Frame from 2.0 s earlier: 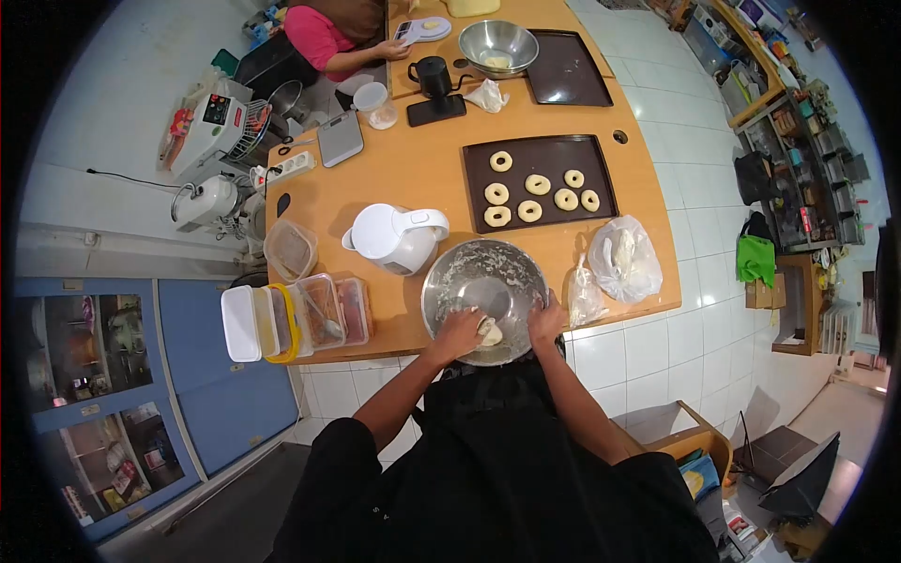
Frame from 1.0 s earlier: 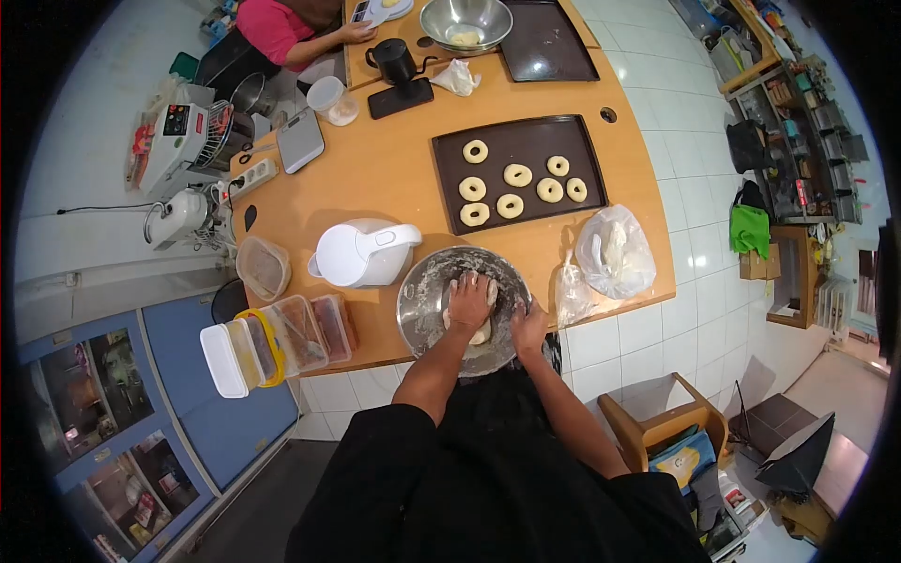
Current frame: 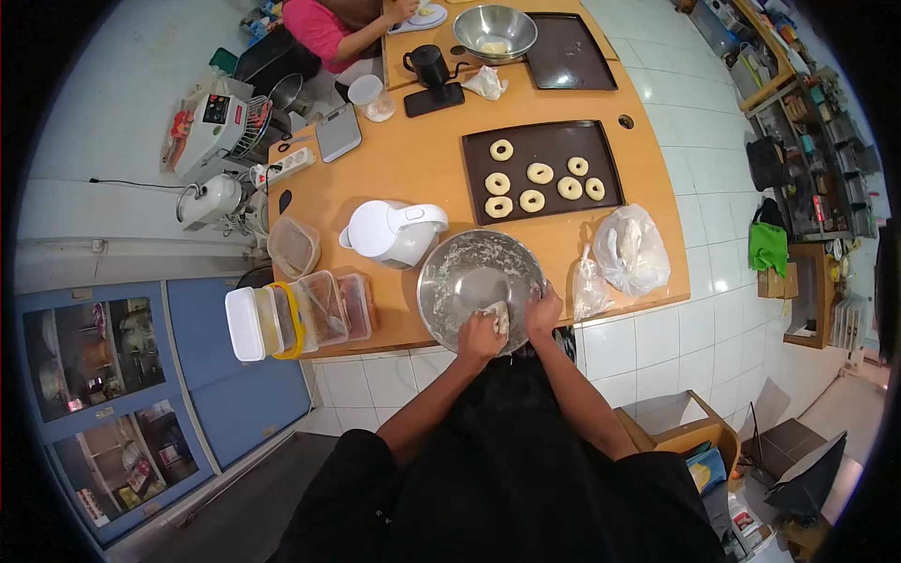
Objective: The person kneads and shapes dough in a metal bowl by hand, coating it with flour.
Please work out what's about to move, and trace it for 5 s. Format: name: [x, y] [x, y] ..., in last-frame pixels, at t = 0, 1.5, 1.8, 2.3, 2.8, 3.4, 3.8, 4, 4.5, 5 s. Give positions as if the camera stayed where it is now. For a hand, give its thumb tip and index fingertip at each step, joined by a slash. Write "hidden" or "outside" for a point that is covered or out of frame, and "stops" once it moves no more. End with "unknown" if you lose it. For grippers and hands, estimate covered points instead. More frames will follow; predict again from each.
lump of pale dough: [494, 320] [494, 303] [493, 302] [494, 313] [468, 322] [459, 313] [470, 306] [473, 300] [480, 295] [480, 297]
left hand: [498, 332]/[493, 307] [502, 286]/[494, 262] [500, 275]/[493, 260] [494, 325]/[502, 298] [475, 328]/[465, 305] [476, 317]/[463, 301] [483, 304]/[466, 299] [487, 299]/[472, 288] [487, 290]/[478, 270] [477, 273]/[466, 260]

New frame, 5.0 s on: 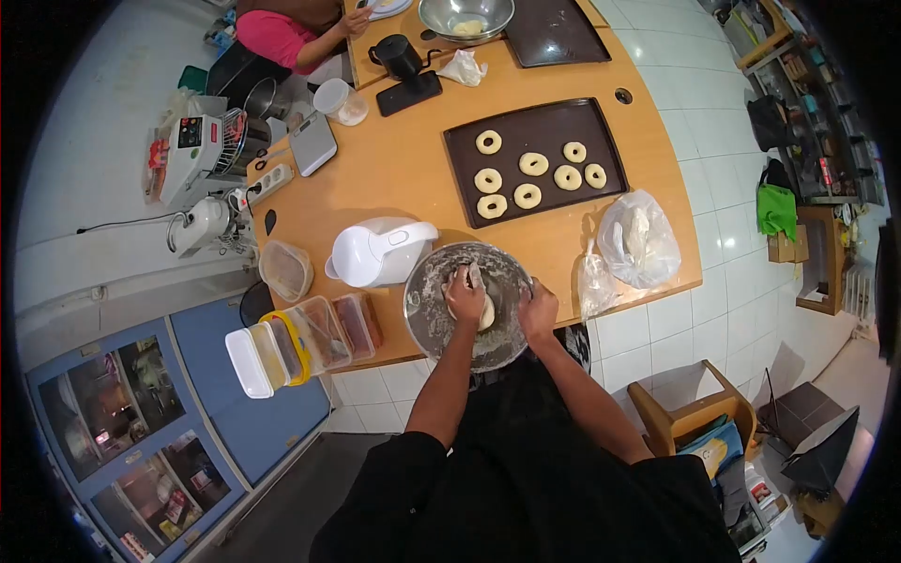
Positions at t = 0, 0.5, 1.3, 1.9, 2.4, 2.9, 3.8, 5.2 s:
lump of pale dough: [481, 304] [481, 305] [480, 326] [494, 335] [490, 319] [491, 306] [487, 305] [479, 335]
left hand: [475, 279]/[463, 266] [471, 281]/[465, 278] [476, 325]/[468, 305] [494, 334]/[491, 316] [496, 316]/[485, 308] [500, 311]/[487, 293] [474, 274]/[468, 268] [467, 339]/[459, 329]

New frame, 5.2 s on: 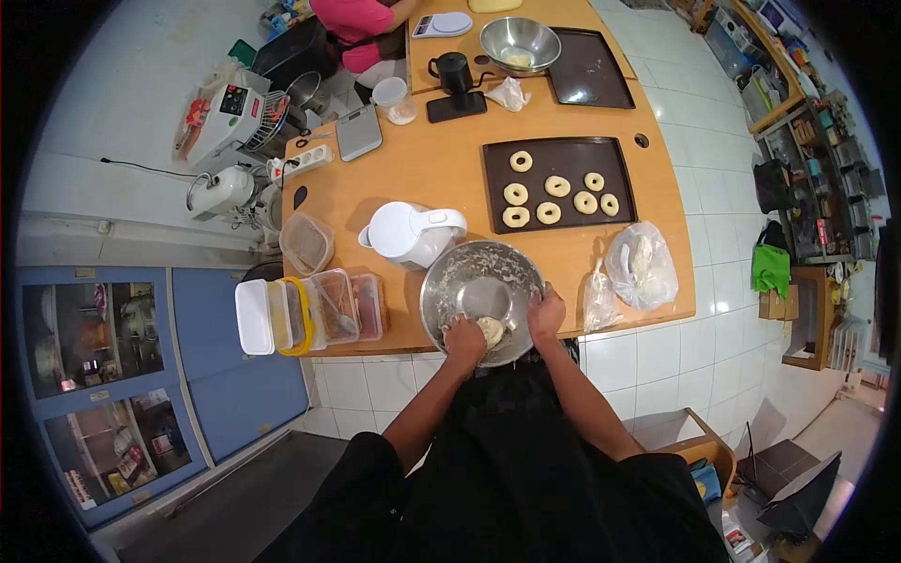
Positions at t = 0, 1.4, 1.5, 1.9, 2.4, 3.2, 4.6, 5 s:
lump of pale dough: [487, 332] [488, 324] [494, 325] [501, 315] [497, 313] [502, 331] stops
left hand: [475, 334]/[468, 324] [481, 331]/[479, 298] [492, 328]/[484, 296] [517, 314]/[507, 284] [506, 315]/[494, 288] [510, 326]/[499, 317] [511, 335]/[509, 308] [503, 330]/[497, 323]

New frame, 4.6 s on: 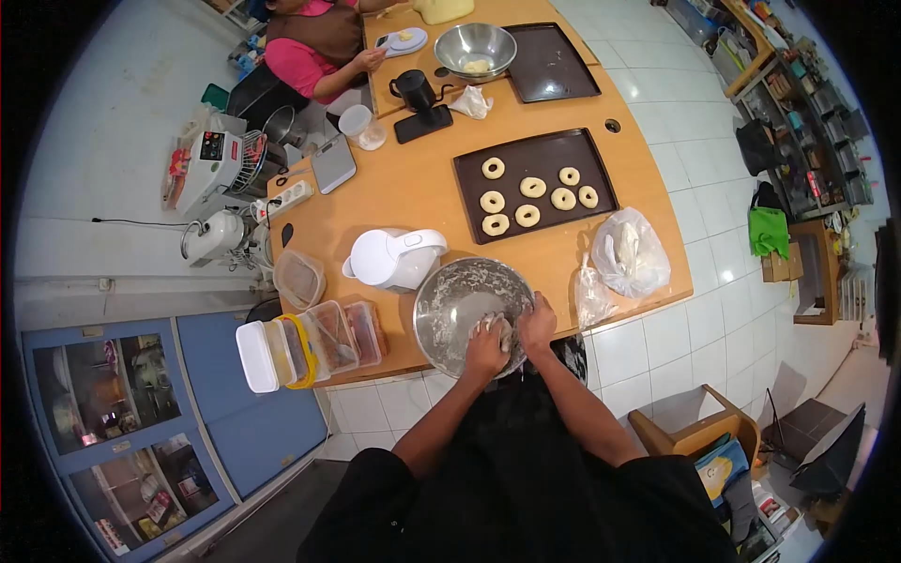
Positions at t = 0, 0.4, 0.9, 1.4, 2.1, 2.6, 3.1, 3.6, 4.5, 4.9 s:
lump of pale dough: [498, 335] [496, 340] [494, 323] [490, 314] [499, 324] [478, 323] [477, 326] [484, 316] [486, 313] [478, 322]
left hand: [505, 343]/[499, 316] [497, 339]/[491, 333] [502, 323]/[489, 315] [488, 292]/[476, 287] [503, 339]/[510, 310] [475, 332]/[471, 308] [484, 315]/[476, 307] [491, 317]/[478, 306] [489, 299]/[480, 285] [476, 312]/[469, 300]

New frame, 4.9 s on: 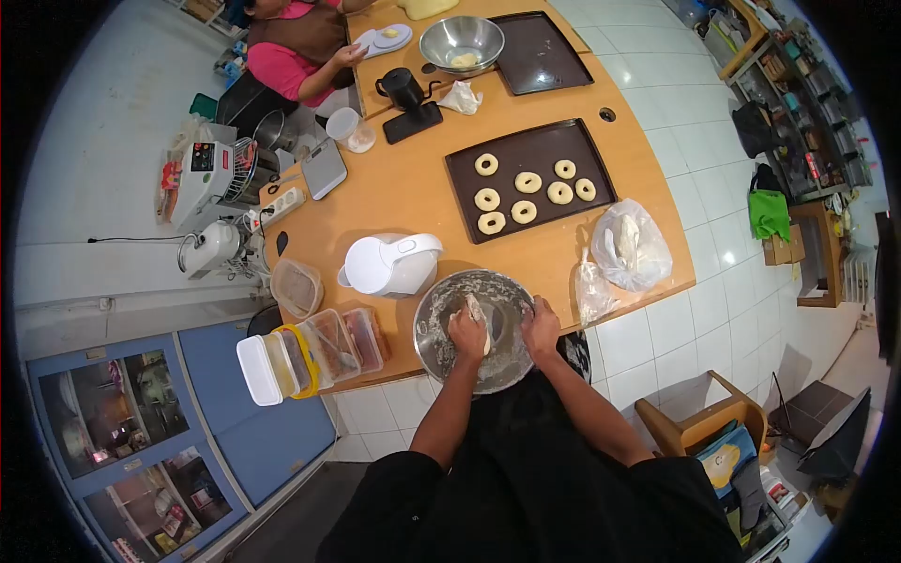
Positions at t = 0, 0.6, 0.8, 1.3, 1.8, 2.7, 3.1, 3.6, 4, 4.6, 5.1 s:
lump of pale dough: [479, 324] [496, 345] [495, 338] [492, 327] [500, 318] [493, 322] [486, 322] [471, 327] [474, 324] [485, 320] [478, 324]
left hand: [476, 314]/[468, 301] [480, 305]/[493, 306] [481, 298]/[490, 299] [466, 291]/[481, 292] [498, 312]/[501, 300] [488, 328]/[484, 310] [487, 334]/[470, 309] [477, 337]/[468, 316] [487, 338]/[479, 312] [492, 331]/[481, 307] [493, 326]/[479, 315]
right hand: [528, 307]/[533, 306] [536, 302]/[541, 297] [532, 303]/[540, 287] [490, 337]/[490, 310] [505, 307]/[505, 293] [502, 309]/[508, 302] [511, 309]/[514, 304] [531, 312]/[539, 287] [535, 306]/[536, 295] stops

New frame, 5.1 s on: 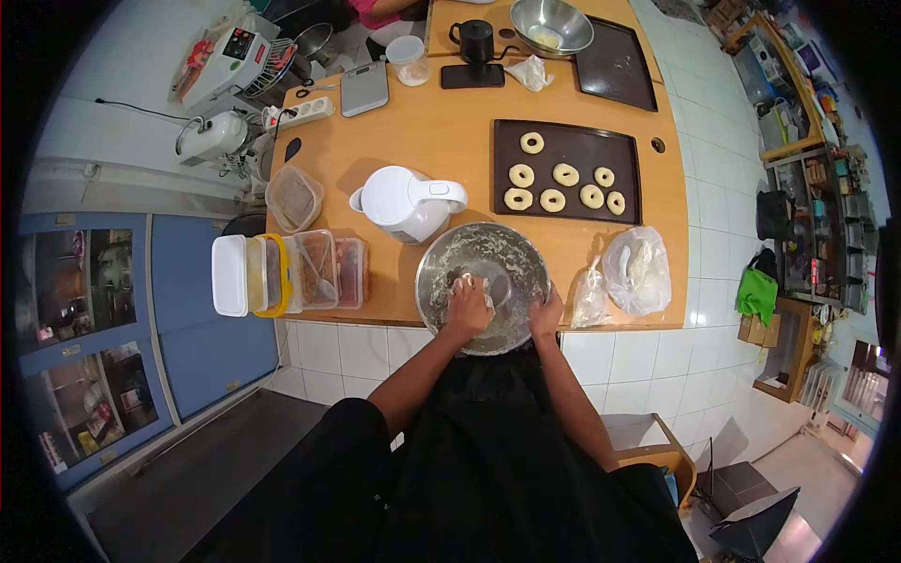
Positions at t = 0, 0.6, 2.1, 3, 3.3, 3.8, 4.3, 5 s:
lump of pale dough: [474, 293] [487, 284] [461, 290] [486, 277] [478, 280] [476, 289] [478, 309] [490, 297]
left hand: [489, 300]/[478, 284] [502, 280]/[492, 264] [474, 290]/[464, 285] [516, 270]/[505, 261] [507, 261]/[499, 254] [479, 299]/[480, 273] [481, 305]/[480, 293] [500, 281]/[496, 269]

